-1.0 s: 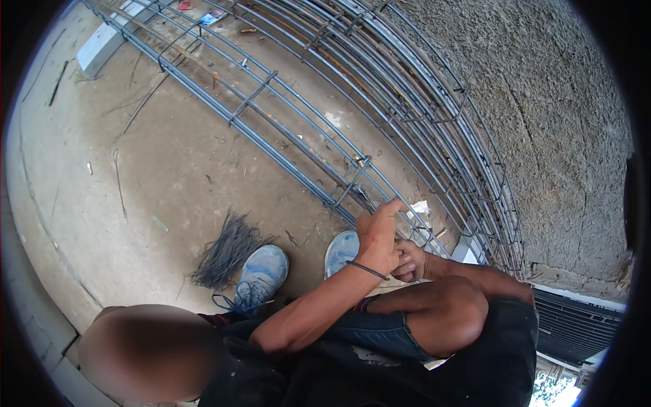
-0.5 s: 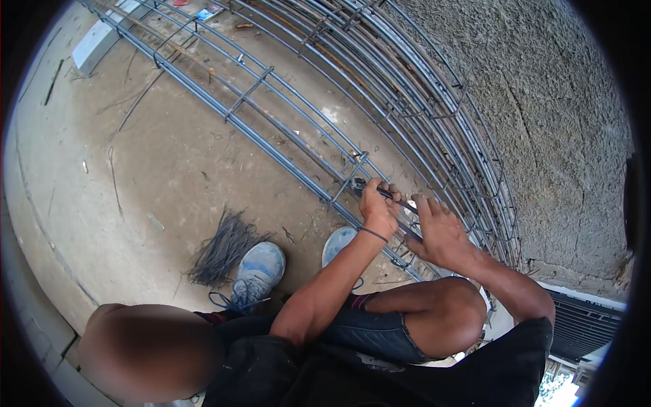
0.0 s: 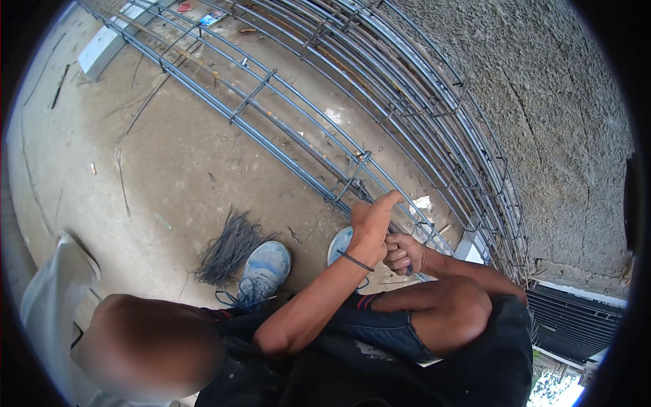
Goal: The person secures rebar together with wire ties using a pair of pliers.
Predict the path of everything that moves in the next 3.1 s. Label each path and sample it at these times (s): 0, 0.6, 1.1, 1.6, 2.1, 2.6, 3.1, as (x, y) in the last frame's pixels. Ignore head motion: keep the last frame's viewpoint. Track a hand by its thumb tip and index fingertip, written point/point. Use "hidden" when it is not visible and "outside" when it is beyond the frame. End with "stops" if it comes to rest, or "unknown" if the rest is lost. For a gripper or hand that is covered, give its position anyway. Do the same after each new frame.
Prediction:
pliers with blue and yellow handles: (384, 225) (395, 193) (369, 220) (388, 215) (398, 192) (369, 225) (305, 207)
left hand: (389, 189)/(385, 205) (370, 169)/(379, 180) (388, 202)/(379, 217) (372, 188)/(383, 204) (387, 165)/(391, 184) (397, 206)/(391, 184) (294, 180)/(293, 163)
right hand: (388, 233)/(397, 246) (419, 212)/(423, 186) (382, 242)/(389, 256) (398, 229)/(399, 244) (432, 207)/(423, 178) (397, 234)/(382, 257) (332, 226)/(303, 219)

